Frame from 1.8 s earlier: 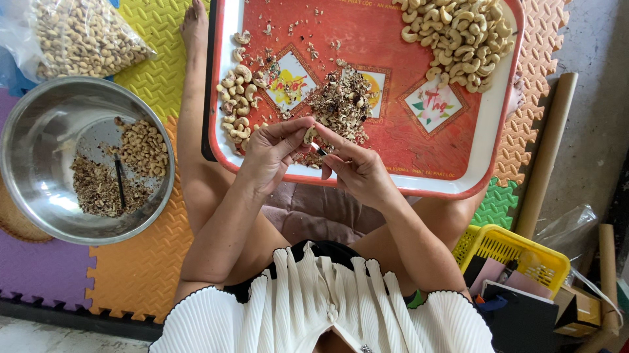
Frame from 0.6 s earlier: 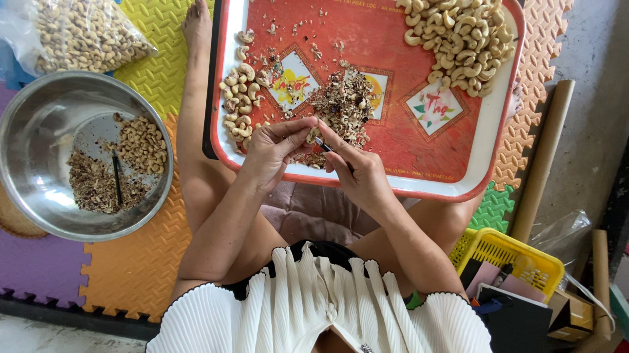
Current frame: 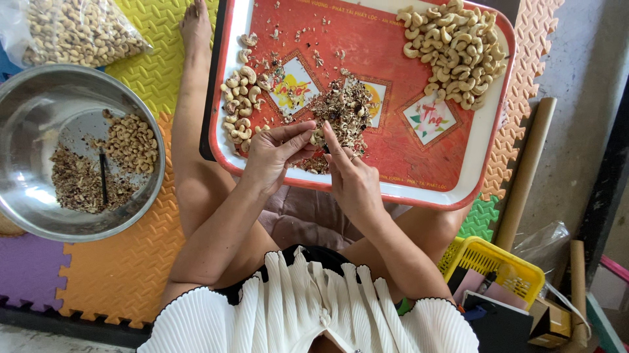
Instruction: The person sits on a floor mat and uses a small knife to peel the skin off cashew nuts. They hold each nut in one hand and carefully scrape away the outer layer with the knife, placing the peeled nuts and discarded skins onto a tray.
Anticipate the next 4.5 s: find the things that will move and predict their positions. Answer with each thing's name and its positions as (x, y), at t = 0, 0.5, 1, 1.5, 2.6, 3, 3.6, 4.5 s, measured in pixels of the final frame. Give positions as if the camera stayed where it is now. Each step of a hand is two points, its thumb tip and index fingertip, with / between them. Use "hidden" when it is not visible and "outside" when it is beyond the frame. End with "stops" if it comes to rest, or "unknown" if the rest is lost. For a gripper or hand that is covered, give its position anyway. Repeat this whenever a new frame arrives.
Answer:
left hand: (310, 135)/(312, 125) (313, 136)/(311, 124) (316, 137)/(313, 124) (315, 139)/(313, 122) (320, 148)/(313, 124) (311, 143)/(312, 129) (312, 148)/(314, 135) (304, 140)/(310, 120)
right hand: (330, 158)/(323, 125) (327, 156)/(323, 121) (328, 152)/(320, 119) (354, 144)/(350, 113) (340, 152)/(330, 126) (340, 161)/(334, 130) (338, 160)/(329, 137) (343, 159)/(337, 129)

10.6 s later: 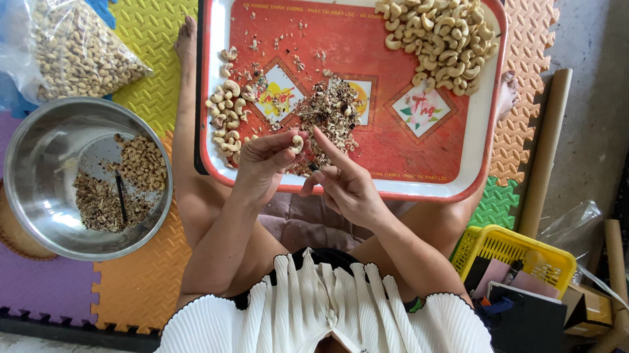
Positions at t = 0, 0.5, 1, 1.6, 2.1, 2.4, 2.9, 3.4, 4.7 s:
small black-handled knife: (314, 168) (313, 173) (322, 169) (315, 164) (315, 159) (315, 156) (315, 151) (317, 156) (308, 159)
cashew nut: (298, 144) (298, 152) (299, 145) (298, 149) (297, 146) (299, 147) (292, 132) (294, 134) (297, 142)
left hand: (295, 153)/(294, 130) (296, 163)/(294, 141) (296, 154)/(295, 139) (297, 155)/(298, 144) (296, 151)/(297, 146) (297, 150)/(299, 140) (284, 134)/(294, 120) (290, 138)/(295, 122) (295, 144)/(294, 129)
right hand: (319, 174)/(317, 129) (316, 177)/(311, 133) (317, 169)/(313, 131) (314, 173)/(301, 142) (327, 168)/(304, 146) (330, 166)/(305, 140) (327, 162)/(314, 134) (318, 163)/(313, 130) (310, 160)/(299, 142)

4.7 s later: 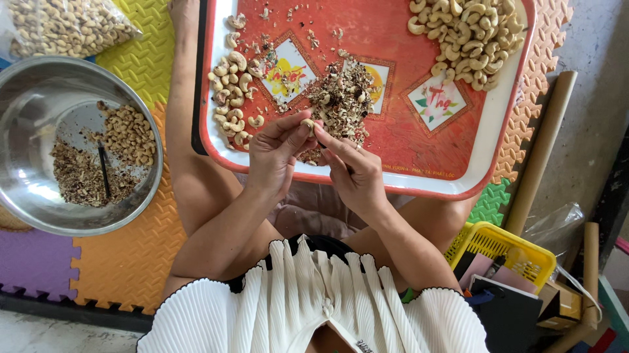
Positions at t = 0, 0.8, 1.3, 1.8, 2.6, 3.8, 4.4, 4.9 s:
small black-handled knife: (323, 147) (327, 146) (345, 166) (327, 150) (340, 137) (339, 139) (362, 144) (383, 139)
left hand: (306, 128)/(306, 112) (311, 134)/(311, 117) (309, 128)/(312, 113) (302, 122)/(307, 109) (303, 125)/(308, 112) (312, 131)/(313, 118) outside (223, 13)/(224, 9)
right hand: (325, 148)/(316, 128) (333, 151)/(325, 130) (345, 146)/(332, 125) (322, 153)/(316, 124) (344, 145)/(336, 118) (343, 148)/(335, 119) (355, 146)/(365, 146) (377, 141)/(378, 137)

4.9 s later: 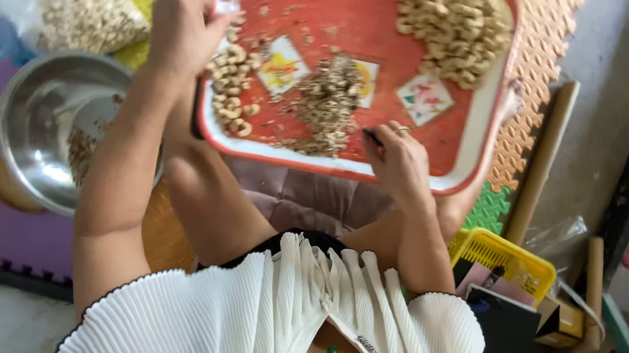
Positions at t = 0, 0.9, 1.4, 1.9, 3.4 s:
small black-handled knife: (374, 137) (346, 102) (393, 88) (368, 84) (349, 100)
left hand: (228, 19)/(229, 16) (297, 115)/(301, 112) (310, 142)/(314, 136) (317, 143)/(323, 137) (317, 104)/(319, 89)
right hand: (367, 139)/(369, 136) (335, 105)/(333, 98) (374, 98)/(372, 94) (357, 100)/(357, 87) (354, 109)/(343, 79)

